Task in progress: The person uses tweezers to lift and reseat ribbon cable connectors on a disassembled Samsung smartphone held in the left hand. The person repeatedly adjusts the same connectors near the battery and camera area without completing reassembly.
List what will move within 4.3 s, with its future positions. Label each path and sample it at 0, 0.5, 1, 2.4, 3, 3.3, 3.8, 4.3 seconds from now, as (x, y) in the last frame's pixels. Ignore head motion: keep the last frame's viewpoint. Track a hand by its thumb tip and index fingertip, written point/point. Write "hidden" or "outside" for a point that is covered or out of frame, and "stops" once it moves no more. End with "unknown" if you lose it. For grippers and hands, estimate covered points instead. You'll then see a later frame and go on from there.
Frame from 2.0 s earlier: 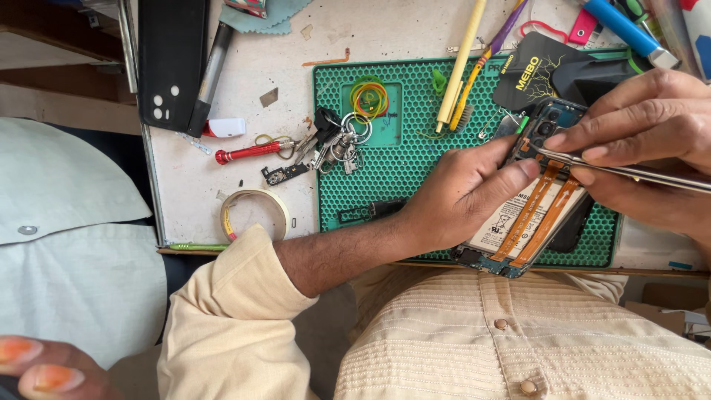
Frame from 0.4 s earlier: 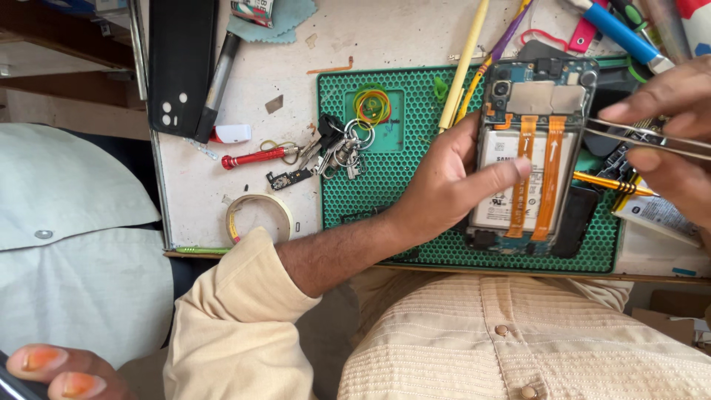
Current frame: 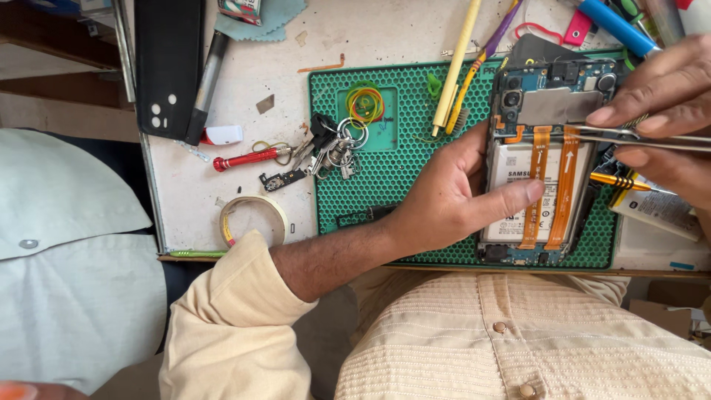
opened Samsung smartphone with orange ribbon cables: (547, 162) (513, 237) (498, 256) (491, 277) (510, 253) (529, 256) (524, 253) (518, 237)
metal tweezers: (650, 140) (604, 233) (580, 251) (671, 317) outside outside outside outside
left hand: (531, 192)/(534, 146) (495, 274)/(505, 208) (483, 290)/(493, 223) (488, 292)/(500, 233) (510, 268)/(518, 216) (530, 268)/(535, 211) (521, 264)/(529, 213) (516, 249)/(524, 200)
right hand: (615, 156)/(634, 124) (561, 233)/(582, 219) (546, 246)/(561, 237) (547, 280)/(574, 273) (680, 328)/(701, 270) (673, 340)/(681, 261) (657, 312)/(678, 248) (642, 246)/(670, 206)

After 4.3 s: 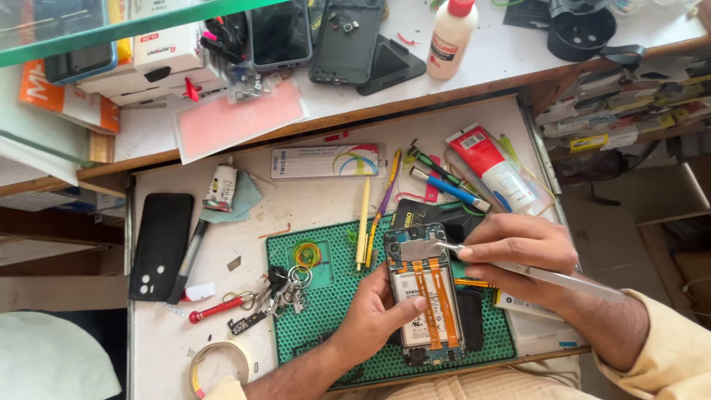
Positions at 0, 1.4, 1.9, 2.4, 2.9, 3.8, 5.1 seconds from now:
opened Samsung smartphone with orange ribbon cables: (424, 294) (404, 281) (412, 284) (411, 280) (410, 280) (405, 284) (408, 295)
metal tweezers: (531, 271) (474, 257) (452, 272) (446, 272) (448, 270) (462, 248) (460, 260)
left hand: (422, 302)/(423, 269) (397, 285)/(399, 265) (405, 304)/(405, 263) (405, 307)/(405, 260) (405, 306)/(406, 262) (400, 299)/(398, 262) (405, 307)/(402, 266)
right hand: (465, 275)/(464, 250) (437, 261)/(437, 245) (429, 278)/(427, 262) (424, 278)/(427, 261) (425, 276)/(428, 260) (456, 256)/(456, 243) (445, 263)/(442, 250)

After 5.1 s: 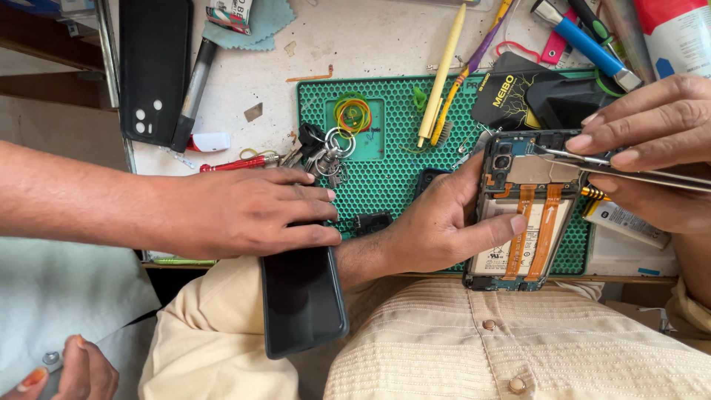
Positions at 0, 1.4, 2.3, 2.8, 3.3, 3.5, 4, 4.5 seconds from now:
metal tweezers: (635, 173) (636, 175) (635, 181) (635, 183) (630, 183) (629, 183) (661, 124) (679, 94)
left hand: (520, 225)/(523, 165) (517, 226)/(526, 159) (520, 227)/(526, 166) (521, 229)/(528, 175) (515, 230)/(526, 170) (518, 227)/(524, 170) (508, 216)/(514, 163) (509, 217)/(514, 167)
right hand: (590, 171)/(615, 153) (593, 174)/(622, 151) (590, 178)/(621, 160) (590, 186)/(620, 165) (587, 183)/(617, 163) (588, 181)/(617, 163) (654, 146)/(665, 130) (672, 113)/(649, 94)

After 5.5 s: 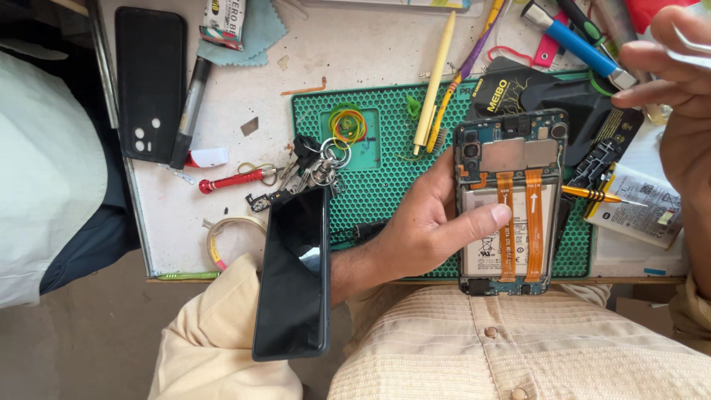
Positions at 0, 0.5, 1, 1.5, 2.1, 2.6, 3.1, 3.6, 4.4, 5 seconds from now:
metal tweezers: (691, 56) (672, 97) (660, 124) (658, 126) (655, 135) (655, 133) (647, 141) (646, 141) (647, 146) (645, 147)
right hand: outside/(672, 45) (702, 116)/(689, 76) (676, 120)/(665, 111) (674, 134)/(660, 113) (671, 133)/(658, 118) (663, 140)/(656, 119) (661, 138)/(656, 118) (653, 143)/(654, 119) (630, 158)/(634, 135) (634, 154)/(640, 130)

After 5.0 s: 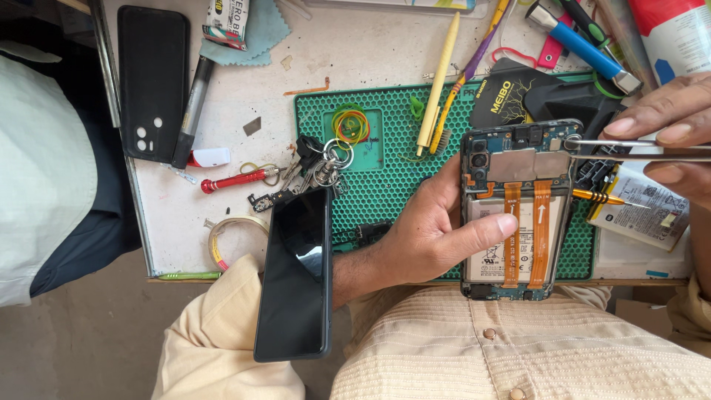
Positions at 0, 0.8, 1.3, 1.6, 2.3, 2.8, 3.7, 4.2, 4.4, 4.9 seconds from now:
metal tweezers: (649, 150) (649, 153) (648, 158) (649, 164) (646, 159) (656, 157) (648, 166) (648, 157) stops
left hand: (504, 226)/(511, 173) (504, 227)/(508, 176) (504, 227)/(508, 176) (505, 229)/(511, 173) (508, 228)/(512, 170) (509, 226)/(516, 170) (504, 217)/(502, 161) stops
right hand: (638, 157)/(644, 133) (655, 161)/(655, 139) (652, 162)/(653, 143) (646, 167)/(648, 148) (642, 164)/(645, 148) (654, 158)/(662, 141) (666, 178)/(661, 157) (656, 167)/(657, 148) (661, 174)/(661, 151) (665, 174)/(662, 148)

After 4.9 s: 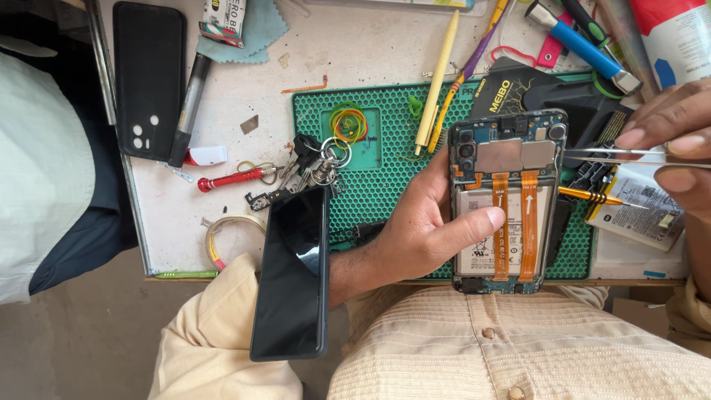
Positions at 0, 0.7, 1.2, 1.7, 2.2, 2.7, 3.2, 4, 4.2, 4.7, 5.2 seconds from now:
metal tweezers: (647, 158) (635, 175) (634, 176) (641, 167) (637, 166) (637, 169) (636, 170) (634, 174) stops
right hand: (663, 174)/(660, 147) (632, 180)/(635, 164) (633, 183)/(635, 166) (661, 173)/(653, 160) (656, 168)/(637, 169) (661, 157)/(637, 154) (660, 160)/(643, 158) (636, 171)/(634, 159) (637, 171)/(632, 162) (633, 172)/(629, 158) (650, 185)/(643, 168)

